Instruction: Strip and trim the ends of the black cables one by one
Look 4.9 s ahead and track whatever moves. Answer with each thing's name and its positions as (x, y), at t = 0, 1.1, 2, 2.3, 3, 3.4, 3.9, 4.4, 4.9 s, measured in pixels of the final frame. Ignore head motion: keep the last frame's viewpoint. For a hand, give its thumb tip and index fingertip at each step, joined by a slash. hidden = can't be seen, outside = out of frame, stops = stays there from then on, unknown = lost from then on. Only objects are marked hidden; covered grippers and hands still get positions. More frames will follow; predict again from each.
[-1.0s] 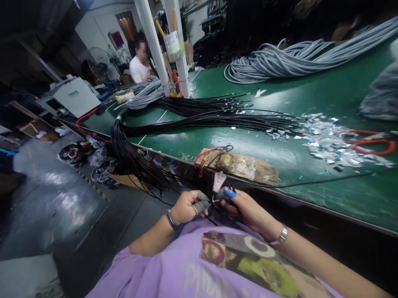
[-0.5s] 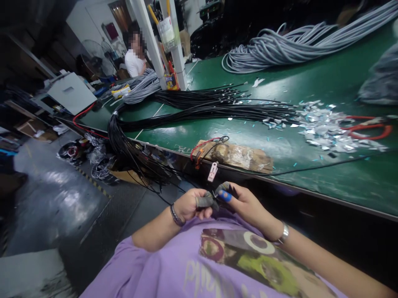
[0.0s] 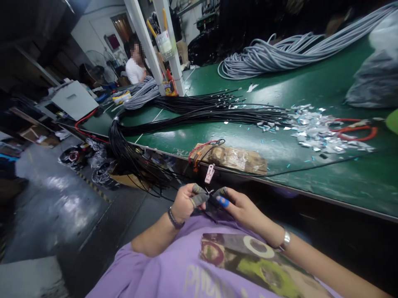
black cable with stripped end: (209, 195) (208, 191) (209, 194) (209, 196) (211, 203) (210, 199) (210, 201) (208, 197) (209, 205)
left hand: (210, 195)/(202, 199) (202, 195)/(204, 196) (214, 194)/(202, 197) (211, 195)/(202, 198) (212, 205)/(208, 206) (216, 204)/(208, 205) (215, 206)/(208, 207) (208, 200)/(205, 203) (201, 206)/(199, 209)
right hand: (215, 196)/(216, 202) (210, 196)/(217, 206) (207, 201)/(211, 209) (212, 197)/(214, 201) (215, 197)/(217, 202) (205, 207)/(213, 201) (210, 193)/(216, 204) (217, 197)/(212, 199) (223, 203)/(224, 207)

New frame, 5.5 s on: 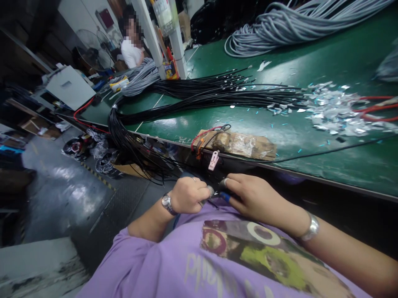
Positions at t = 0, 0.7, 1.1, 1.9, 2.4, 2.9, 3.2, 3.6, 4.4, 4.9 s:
black cable with stripped end: (212, 194) (211, 194) (211, 194) (214, 192) (211, 194) (215, 190) (212, 191) (205, 183) (215, 186) (218, 184)
small black snips: (223, 192) (223, 191) (223, 191) (225, 196) (225, 195) (226, 192) (228, 197) (225, 187) (230, 182) (236, 181)
left hand: (204, 197)/(204, 196) (202, 196)/(203, 196) (203, 197)/(204, 196) (211, 193)/(207, 196) (216, 197)/(206, 199) (214, 193)/(209, 196) (211, 192)/(208, 195) (208, 182)/(202, 187) (220, 188)/(210, 191) (216, 186)/(216, 190)
right hand: (231, 193)/(229, 195) (229, 193)/(229, 196) (227, 194)/(227, 197) (222, 193)/(223, 196) (222, 189)/(223, 193) (219, 190)/(219, 182) (225, 196)/(217, 196) (222, 184)/(218, 187) (218, 181)/(220, 186) (222, 180)/(227, 188)

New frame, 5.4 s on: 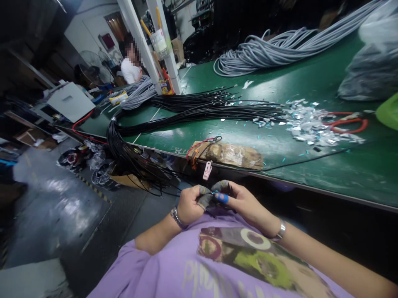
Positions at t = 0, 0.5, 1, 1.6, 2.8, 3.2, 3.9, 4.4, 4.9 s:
black cable with stripped end: (212, 195) (214, 200) (222, 203) (211, 198) (209, 195) (209, 197) (209, 196) (205, 191) (206, 193)
small black snips: (224, 201) (227, 194) (235, 197) (223, 194) (222, 195) (225, 190) (224, 191) (219, 194) (216, 200)
left hand: (209, 195)/(210, 199) (219, 205)/(210, 210) (226, 212)/(215, 209) (215, 199)/(207, 204) (210, 194)/(204, 201) (212, 195)/(203, 202) (211, 195)/(204, 202) (210, 191)/(203, 198) (211, 195)/(204, 200)
right hand: (215, 194)/(215, 192) (215, 199)/(217, 200) (229, 205)/(228, 205) (212, 199)/(221, 200) (211, 194)/(206, 187) (210, 192)/(214, 197) (210, 193)/(208, 194) (218, 192)/(209, 186) (212, 200)/(210, 205)

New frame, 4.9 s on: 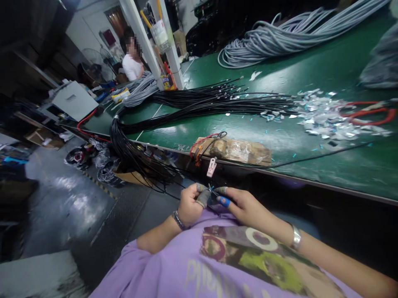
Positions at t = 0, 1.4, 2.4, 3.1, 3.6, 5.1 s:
left hand: (216, 192)/(208, 197) (207, 191)/(201, 193) (218, 194)/(209, 199) (210, 190)/(206, 196) (212, 193)/(206, 199) (217, 194)/(210, 199)
right hand: (216, 197)/(214, 202) (219, 196)/(213, 202) (212, 194)/(220, 195) (217, 197)/(214, 202) (216, 198)/(214, 205) (212, 203)/(219, 198)

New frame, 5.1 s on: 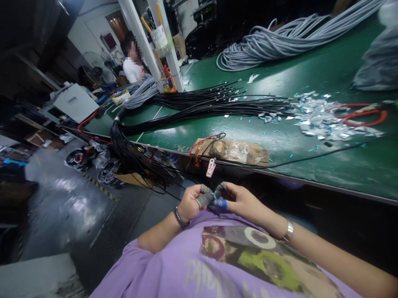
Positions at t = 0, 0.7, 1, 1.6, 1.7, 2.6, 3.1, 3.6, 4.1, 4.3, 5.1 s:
left hand: (217, 194)/(210, 199) (219, 201)/(212, 203) (220, 201)/(211, 202) (219, 197)/(212, 202) (219, 198)/(212, 201) (219, 196)/(211, 200) (222, 203)/(211, 205) (218, 196)/(210, 200) (212, 188)/(207, 195) (215, 190)/(209, 196) (217, 198)/(214, 202)
right hand: (211, 203)/(218, 198) (216, 189)/(221, 197) (215, 191)/(221, 197) (213, 189)/(219, 196) (213, 189)/(219, 196) (214, 193)/(216, 196) (212, 189)/(220, 197) (212, 199)/(214, 199) (222, 195)/(216, 188) (229, 199)/(220, 197) (230, 203)/(221, 201)

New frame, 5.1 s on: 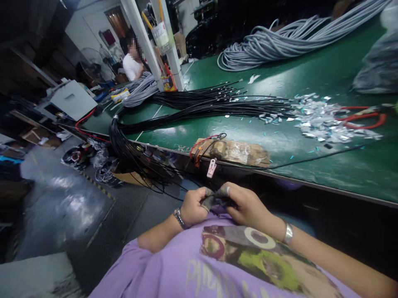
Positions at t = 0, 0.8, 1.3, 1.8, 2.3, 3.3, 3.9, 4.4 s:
small black snips: (226, 201) (230, 194) (224, 197) (225, 200) (225, 204) (239, 196) (229, 197) (230, 198)
left hand: (217, 199)/(214, 202) (222, 196)/(213, 201) (210, 192)/(211, 195) (210, 194)/(213, 195) (210, 196)/(212, 200) (224, 198)/(211, 202) (222, 198)/(209, 201) (221, 204)/(207, 204)
right hand: (230, 203)/(221, 202) (222, 189)/(221, 192) (222, 195)/(221, 202) (229, 198)/(220, 196) (229, 201)/(222, 201) (223, 195)/(229, 204) (228, 201)/(224, 203) (230, 201)/(232, 206)

